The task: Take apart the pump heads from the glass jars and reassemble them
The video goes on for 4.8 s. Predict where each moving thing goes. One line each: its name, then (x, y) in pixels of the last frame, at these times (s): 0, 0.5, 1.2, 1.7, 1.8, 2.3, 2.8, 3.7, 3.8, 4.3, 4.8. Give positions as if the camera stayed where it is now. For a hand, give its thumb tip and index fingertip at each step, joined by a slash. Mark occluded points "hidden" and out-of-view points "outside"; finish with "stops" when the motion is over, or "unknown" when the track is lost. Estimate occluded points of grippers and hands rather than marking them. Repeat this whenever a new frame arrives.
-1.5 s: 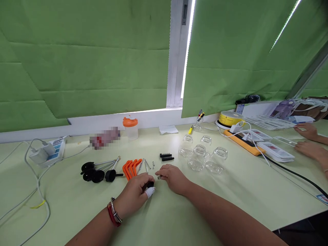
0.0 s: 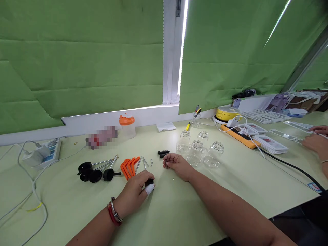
small metal spring: (166, 165) hidden hidden hidden hidden hidden hidden (164, 167) (161, 164) (153, 178) hidden
left hand: (152, 184)/(155, 183) (153, 186)/(156, 184) (153, 187)/(157, 184) (153, 187)/(157, 184) (153, 188)/(157, 184) (153, 187)/(158, 186) (155, 186)/(159, 188) stops
right hand: (165, 164)/(163, 160) (169, 173)/(166, 173) (167, 184)/(164, 186) (165, 178)/(162, 179) (164, 178)/(162, 181) (160, 172)/(157, 176) (156, 181)/(154, 183) (171, 168)/(163, 166) (166, 167)/(158, 161) (158, 179)/(150, 175) (158, 184)/(150, 184)

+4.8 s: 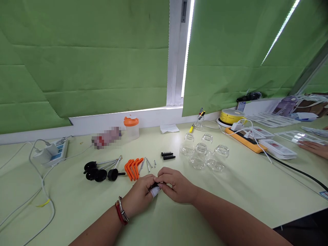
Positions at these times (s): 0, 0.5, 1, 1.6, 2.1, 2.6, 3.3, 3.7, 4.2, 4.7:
black plastic pump piston: (154, 185) (153, 184) (154, 190) (150, 195) (147, 193) (145, 186) (138, 201) hidden hidden hidden
black plastic pump piston: (169, 157) (169, 157) (169, 157) (167, 160) (164, 170) (160, 181) (160, 181) (158, 183) (151, 183) (150, 184)
left hand: (158, 187)/(162, 190) (157, 188)/(161, 184) (155, 186)/(156, 184) (149, 185)/(152, 186) (141, 180)/(146, 184) (147, 191)/(147, 187) (142, 183)/(140, 187) (154, 186)/(160, 183) (154, 184)/(155, 185) (153, 184)/(155, 184)
right hand: (162, 185)/(154, 184) (161, 185)/(155, 187) (171, 165)/(165, 159) (173, 165)/(168, 164) (171, 170)/(168, 173) (169, 181)/(165, 183) (166, 183)/(162, 181) (163, 185)/(158, 181) (172, 161)/(166, 154) (173, 162)/(167, 157)

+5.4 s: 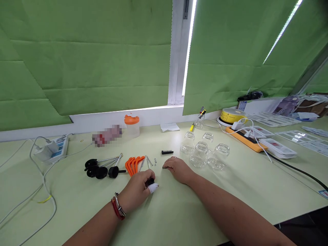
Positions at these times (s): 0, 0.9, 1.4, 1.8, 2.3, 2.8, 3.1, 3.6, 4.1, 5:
small metal spring: (165, 168) (159, 176) (168, 170) (168, 171) (169, 171) (169, 170) (169, 171) (169, 171) (171, 164) hidden
right hand: (168, 166)/(162, 169) (167, 177)/(158, 179) (170, 170)/(167, 170) (170, 171)/(166, 171) (170, 171)/(166, 172) (170, 170)/(165, 172) (170, 171)/(166, 172) (170, 171)/(165, 172) (172, 167)/(167, 164) (167, 173)/(165, 176)

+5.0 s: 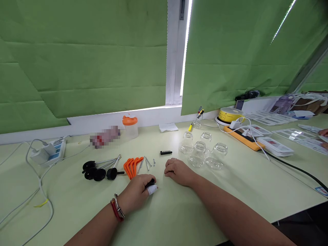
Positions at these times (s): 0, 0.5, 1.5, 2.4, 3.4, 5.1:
black plastic pump piston: (151, 183) (151, 183) (152, 184) (153, 183) (154, 183) (159, 187)
black plastic pump piston: hidden hidden (127, 189) (127, 189) (127, 189) (142, 193)
left hand: (156, 186)/(154, 190) (156, 186)/(155, 189) (158, 187)/(159, 189) (158, 187)/(156, 190) (157, 187)/(155, 191) (147, 207)/(144, 190)
right hand: (166, 174)/(164, 176) (169, 172)/(167, 174) (156, 180)/(154, 183) (162, 170)/(158, 173) (161, 177)/(155, 176) (157, 180)/(158, 179)

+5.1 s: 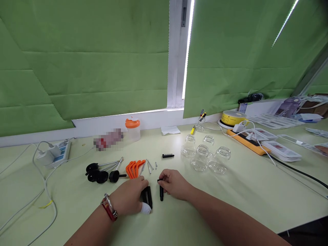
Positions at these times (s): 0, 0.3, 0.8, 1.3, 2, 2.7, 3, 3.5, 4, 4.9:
black plastic pump piston: (149, 197) (155, 194) (156, 197) (153, 198) (152, 199) (152, 200) hidden hidden hidden hidden
black plastic pump piston: (161, 191) (159, 192) (159, 196) (156, 196) (155, 197) (155, 200) stops
black plastic pump piston: (168, 156) (168, 156) (168, 156) (166, 157) (167, 165) (154, 182) (155, 185) stops
small metal spring: hidden hidden hidden hidden (168, 155) (168, 155) (166, 160) (162, 170) (167, 171) (171, 169)
left hand: (149, 211)/(146, 194) (152, 204)/(152, 189) (165, 208)/(164, 187) (155, 206)/(160, 193) (157, 207)/(161, 186) (159, 184)/(160, 184) (161, 187)/(162, 187) (162, 189)/(164, 189) stops
right hand: (159, 183)/(160, 182) (157, 184)/(158, 183) (169, 166)/(165, 164) (171, 159)/(166, 158) (171, 167)/(169, 164) (171, 156)/(165, 151) (171, 158)/(165, 158) (168, 171)/(159, 171) (171, 176)/(163, 173) (172, 174)/(169, 171)

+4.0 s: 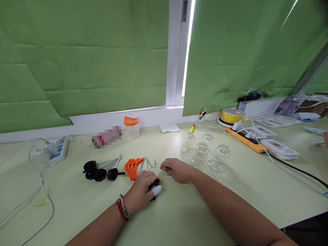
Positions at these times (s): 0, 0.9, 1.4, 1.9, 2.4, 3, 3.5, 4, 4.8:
small metal spring: (166, 169) (170, 167) (170, 166) (170, 166) (172, 159) (164, 163) (164, 163) hidden hidden
right hand: (170, 173)/(162, 171) (172, 172)/(168, 168) (171, 172)/(168, 168) (171, 172)/(168, 168) (171, 163)/(167, 157) (171, 165)/(169, 166) (171, 171)/(169, 173) (159, 180)/(159, 179) (159, 183)/(159, 181)

